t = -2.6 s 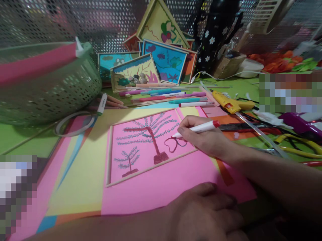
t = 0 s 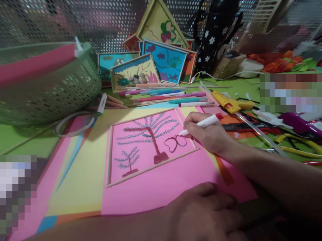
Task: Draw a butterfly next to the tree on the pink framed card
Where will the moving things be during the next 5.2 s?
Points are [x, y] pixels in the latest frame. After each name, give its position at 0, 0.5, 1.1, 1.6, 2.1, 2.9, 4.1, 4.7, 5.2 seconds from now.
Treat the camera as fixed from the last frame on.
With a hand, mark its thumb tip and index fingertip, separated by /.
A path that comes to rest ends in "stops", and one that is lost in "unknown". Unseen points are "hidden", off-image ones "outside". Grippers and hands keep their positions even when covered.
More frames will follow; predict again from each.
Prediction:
white marker with red end: [201, 125] [200, 125] [202, 123] [203, 123] [203, 123] [203, 122] [207, 122] [206, 123] [205, 124]
right hand: [183, 124]/[189, 132] [182, 125]/[189, 134] [184, 122]/[191, 131] [185, 121]/[194, 131] [185, 122]/[193, 131] [186, 122]/[194, 131] [189, 121]/[198, 131] [188, 124]/[198, 131] [189, 125]/[198, 132]

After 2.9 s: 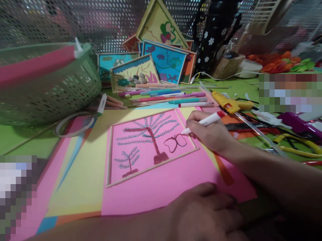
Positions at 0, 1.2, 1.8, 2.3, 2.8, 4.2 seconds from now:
right hand: [186, 122]/[194, 131] [189, 122]/[197, 131] [187, 124]/[197, 132] [188, 125]/[197, 132] [189, 126]/[198, 134] [183, 130]/[190, 137]

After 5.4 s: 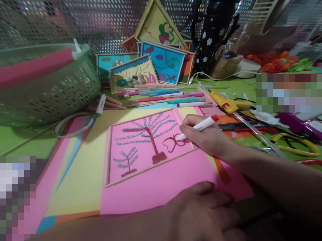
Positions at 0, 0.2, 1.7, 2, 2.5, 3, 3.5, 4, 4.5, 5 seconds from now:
white marker with red end: [198, 127] [198, 128] [200, 129] [201, 129] [203, 125] [203, 124] [201, 123] [201, 123] [204, 122] [209, 124]
left hand: outside/[234, 231] outside/[233, 233] outside/[234, 235] outside/[234, 233] outside/[232, 234] outside/[231, 235] outside/[231, 235] outside/[230, 237] outside/[231, 238] outside/[229, 240]
right hand: [179, 128]/[186, 136] [178, 127]/[186, 135] [184, 131]/[190, 138] [184, 130]/[193, 136] [187, 126]/[198, 133] [185, 124]/[197, 132] [184, 123]/[196, 131] [183, 120]/[196, 129] [184, 117]/[194, 127] [186, 121]/[194, 129]

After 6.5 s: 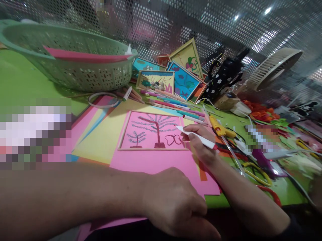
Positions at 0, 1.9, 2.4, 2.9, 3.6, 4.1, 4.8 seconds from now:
white marker with red end: [197, 137] [188, 141] [189, 139] [189, 139] [188, 138] stops
right hand: [186, 134]/[182, 131] [178, 139]/[176, 143] [177, 138]/[176, 139] [176, 135]/[177, 137] [176, 136]/[177, 138] stops

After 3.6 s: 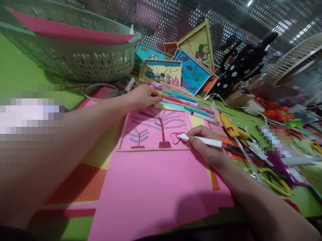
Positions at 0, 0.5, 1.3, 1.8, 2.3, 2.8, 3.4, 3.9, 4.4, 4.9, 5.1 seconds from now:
white marker with red end: [201, 141] [201, 141] [199, 140] [202, 140] [203, 139] [204, 140] [206, 139] [216, 144] [217, 137] stops
pink card with stick-framed drawing: [156, 158] [156, 158] [156, 158] [156, 158] [156, 158] [156, 158] [156, 158] [156, 158] [163, 161] [162, 163] [160, 163]
right hand: [186, 138]/[187, 139] [186, 140]/[188, 141] [185, 139]/[188, 139] [187, 137]/[189, 138] [188, 138]/[192, 138] [189, 138]/[191, 139] [189, 137]/[192, 138] [198, 137]/[202, 140] [198, 126]/[209, 140] [199, 125]/[209, 137] [200, 125]/[209, 137]

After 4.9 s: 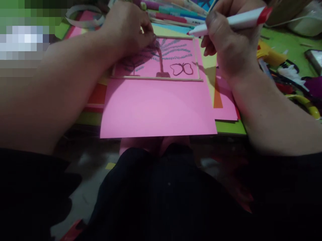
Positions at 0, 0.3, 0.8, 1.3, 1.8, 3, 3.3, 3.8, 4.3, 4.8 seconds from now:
white marker with red end: [230, 23] [230, 22] [228, 21] [226, 23] [207, 41] [203, 49] [202, 48] [203, 48] [202, 48] [204, 50]
pink card with stick-framed drawing: [158, 83] [156, 83] [154, 84] [152, 89] stops
left hand: [161, 36]/[150, 32] [157, 35]/[150, 31] [157, 34]/[149, 33] [156, 29]/[157, 37] [157, 32]/[158, 42] stops
right hand: [202, 18]/[213, 27] [204, 17]/[214, 27] [200, 8]/[211, 27] [203, 18]/[206, 29] [188, 46]/[188, 48] [184, 55]/[185, 58] [183, 53]/[186, 57] [183, 54]/[186, 59] [185, 54]/[187, 61] [184, 57]/[187, 62]

